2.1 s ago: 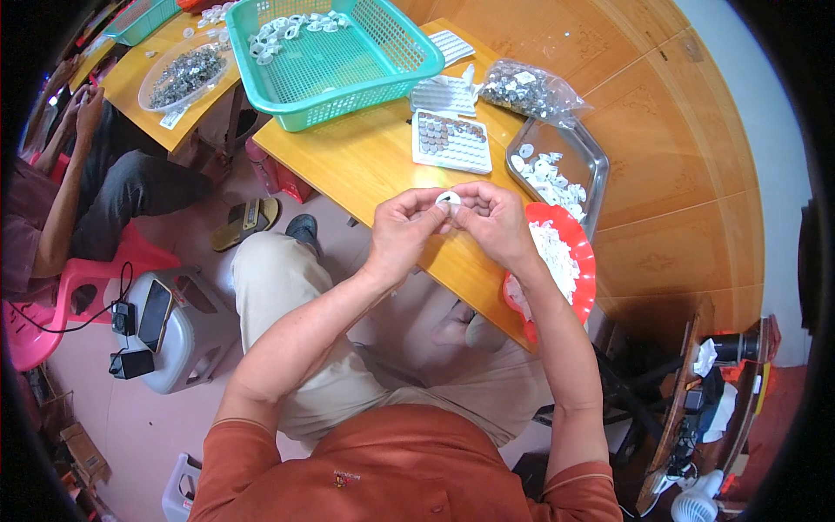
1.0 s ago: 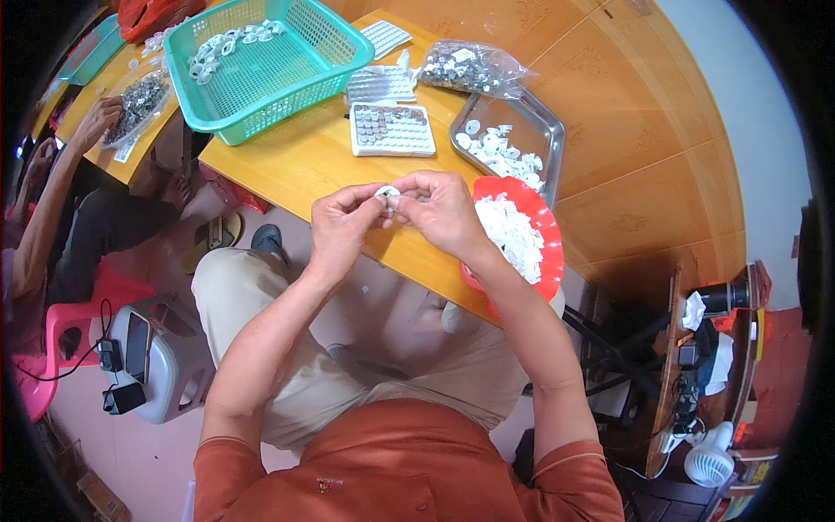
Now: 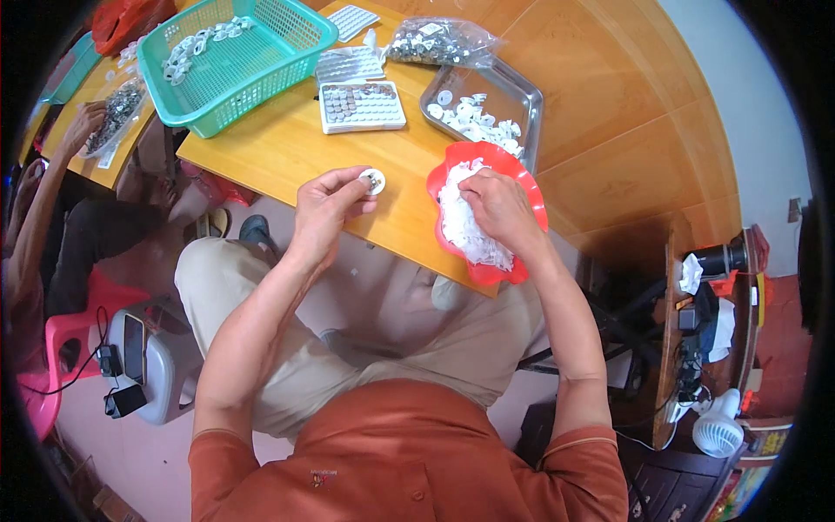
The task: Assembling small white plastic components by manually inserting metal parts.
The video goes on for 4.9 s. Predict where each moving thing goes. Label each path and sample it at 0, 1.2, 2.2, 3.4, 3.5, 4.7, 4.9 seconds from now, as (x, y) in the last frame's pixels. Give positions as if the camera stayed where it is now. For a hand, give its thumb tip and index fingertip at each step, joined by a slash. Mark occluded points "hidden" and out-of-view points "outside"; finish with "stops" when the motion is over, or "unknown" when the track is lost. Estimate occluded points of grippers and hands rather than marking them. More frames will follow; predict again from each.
round white plastic housing: (372, 181) (409, 236) (450, 238) (459, 240) (457, 239) (453, 243) (451, 245)
small white plastic cover piece: hidden hidden (502, 232) (472, 241) (470, 241) hidden hidden
left hand: (364, 181)/(369, 172) (405, 236)/(406, 222) (445, 238)/(448, 226) (458, 245)/(458, 230) (457, 247)/(458, 231) (448, 253)/(451, 231) (447, 257)/(448, 236)
right hand: (468, 196)/(468, 189) (495, 209)/(496, 205) (501, 230)/(502, 210) (477, 246)/(472, 233) (473, 246)/(469, 234) (465, 248)/(464, 241) (465, 248)/(464, 240)

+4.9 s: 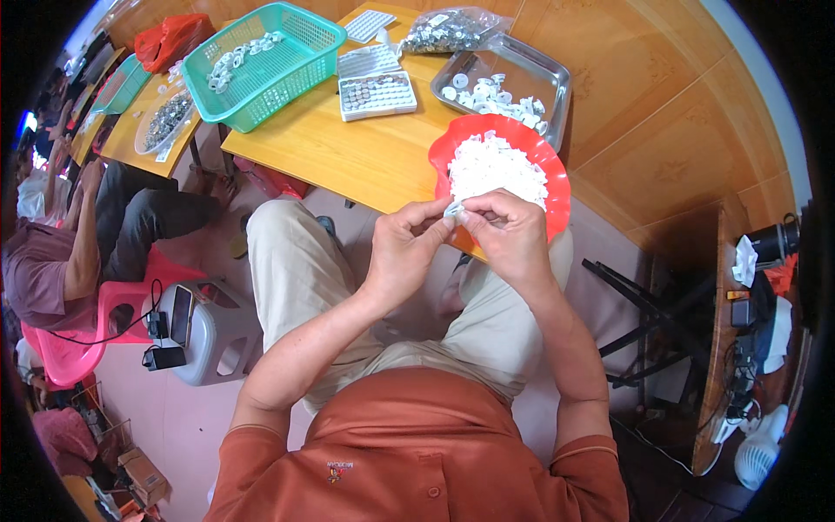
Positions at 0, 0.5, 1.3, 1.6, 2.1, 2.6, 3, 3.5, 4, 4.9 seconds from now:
round white plastic housing: (454, 210) (452, 212) (526, 100) hidden hidden hidden hidden hidden hidden hidden
left hand: (449, 222)/(452, 203) (448, 222)/(453, 205) (436, 217)/(439, 201) (419, 210)/(422, 198) (368, 171)/(369, 162) (329, 116)/(330, 109) (303, 111)/(296, 103) (310, 104)/(299, 101) (307, 105)/(301, 107) (309, 107)/(302, 110)
right hand: (467, 213)/(466, 204) (462, 214)/(460, 209) (525, 97)/(525, 95) (533, 103)/(532, 101) (479, 92)/(478, 90) (346, 57)/(349, 53) (262, 55)/(268, 46) (229, 70)/(229, 61) (237, 83)/(239, 76) (254, 94)/(250, 91)

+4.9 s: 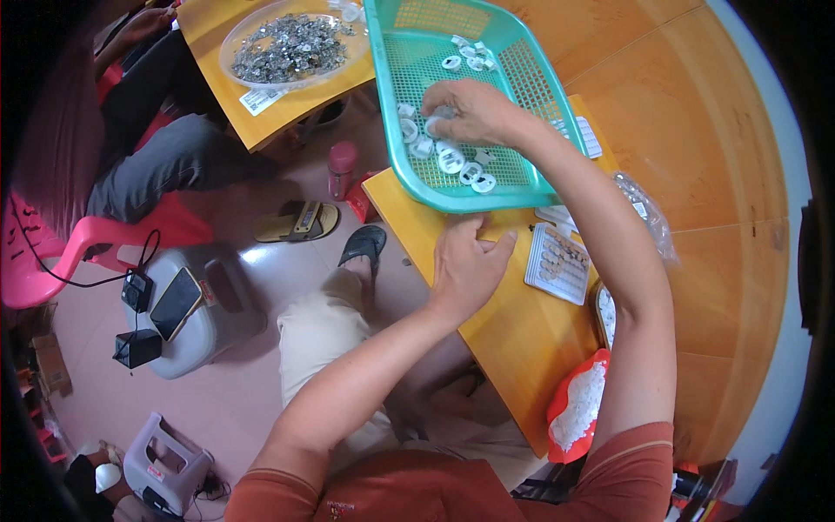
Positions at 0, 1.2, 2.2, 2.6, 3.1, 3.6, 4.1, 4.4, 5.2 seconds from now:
round white plastic housing: (441, 116) (566, 247) (554, 359) (547, 361) (540, 376) (527, 358) (532, 339) (533, 329) (537, 324)
left hand: (510, 237)/(490, 218) (533, 246)/(540, 242) (553, 365)/(560, 349) (548, 366)/(552, 348) (540, 382)/(545, 361) (528, 365)/(532, 348) (532, 343)/(537, 329) (534, 333)/(538, 319) (539, 331)/(541, 312)
right hand: (439, 125)/(431, 109) (585, 260)/(588, 253) (581, 393)/(588, 379) (591, 413)/(595, 402) (583, 413)/(581, 405) (596, 400)/(596, 392) (585, 267)/(589, 256) (583, 258)/(582, 251) (590, 308)/(585, 299)

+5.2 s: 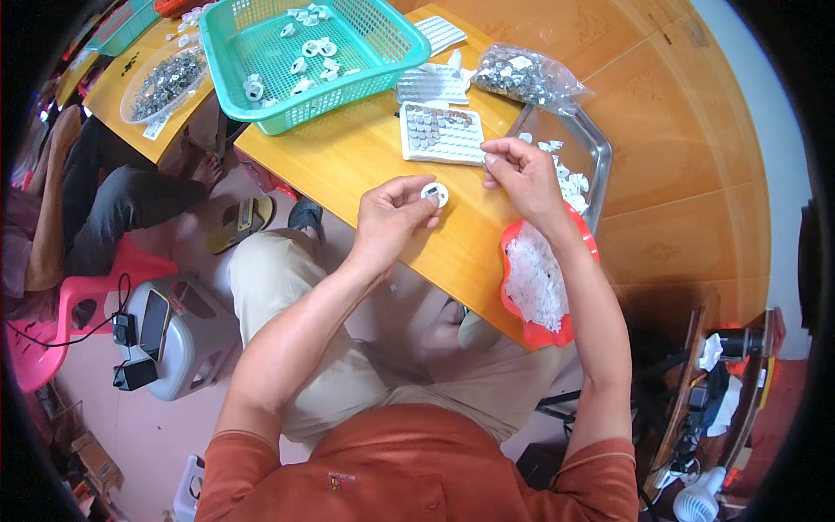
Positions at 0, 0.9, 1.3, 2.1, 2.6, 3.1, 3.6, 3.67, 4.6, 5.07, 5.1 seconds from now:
silver button cell: (488, 159) (455, 206) (449, 204) hidden hidden hidden hidden hidden hidden hidden hidden
left hand: (436, 198)/(436, 183) (439, 206)/(439, 192) stops
right hand: (488, 158)/(481, 154) (460, 208)/(458, 198) (459, 211)/(457, 200) (455, 216)/(458, 213) (454, 213)/(459, 206) (454, 214)/(455, 210) (454, 208)/(458, 200) (454, 206)/(458, 199) (459, 207)/(458, 200) stops

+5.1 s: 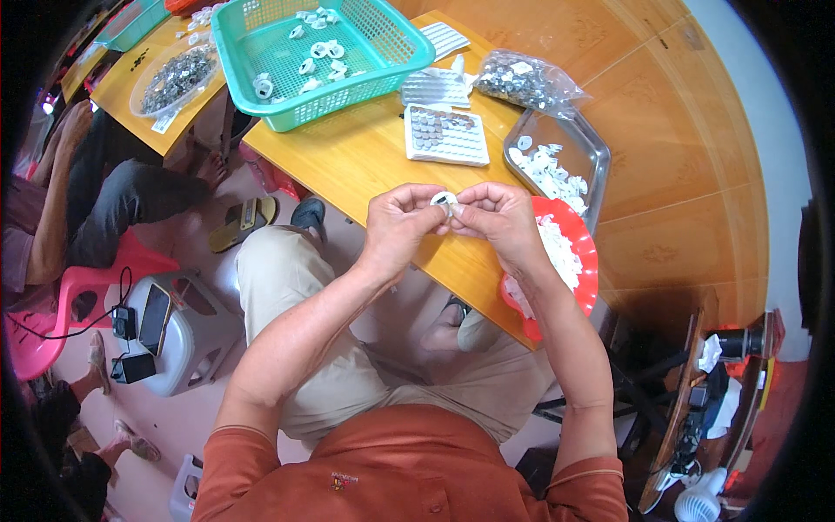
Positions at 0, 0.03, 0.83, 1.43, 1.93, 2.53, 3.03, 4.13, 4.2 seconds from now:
left hand: (445, 207)/(447, 194) (444, 207)/(445, 194) (432, 202)/(431, 187) (436, 197)/(435, 184) stops
right hand: (457, 207)/(456, 200) (456, 207)/(455, 200) (479, 148)/(480, 141) (472, 129)/(474, 123) (486, 140)/(484, 140) (454, 201)/(449, 190) stops

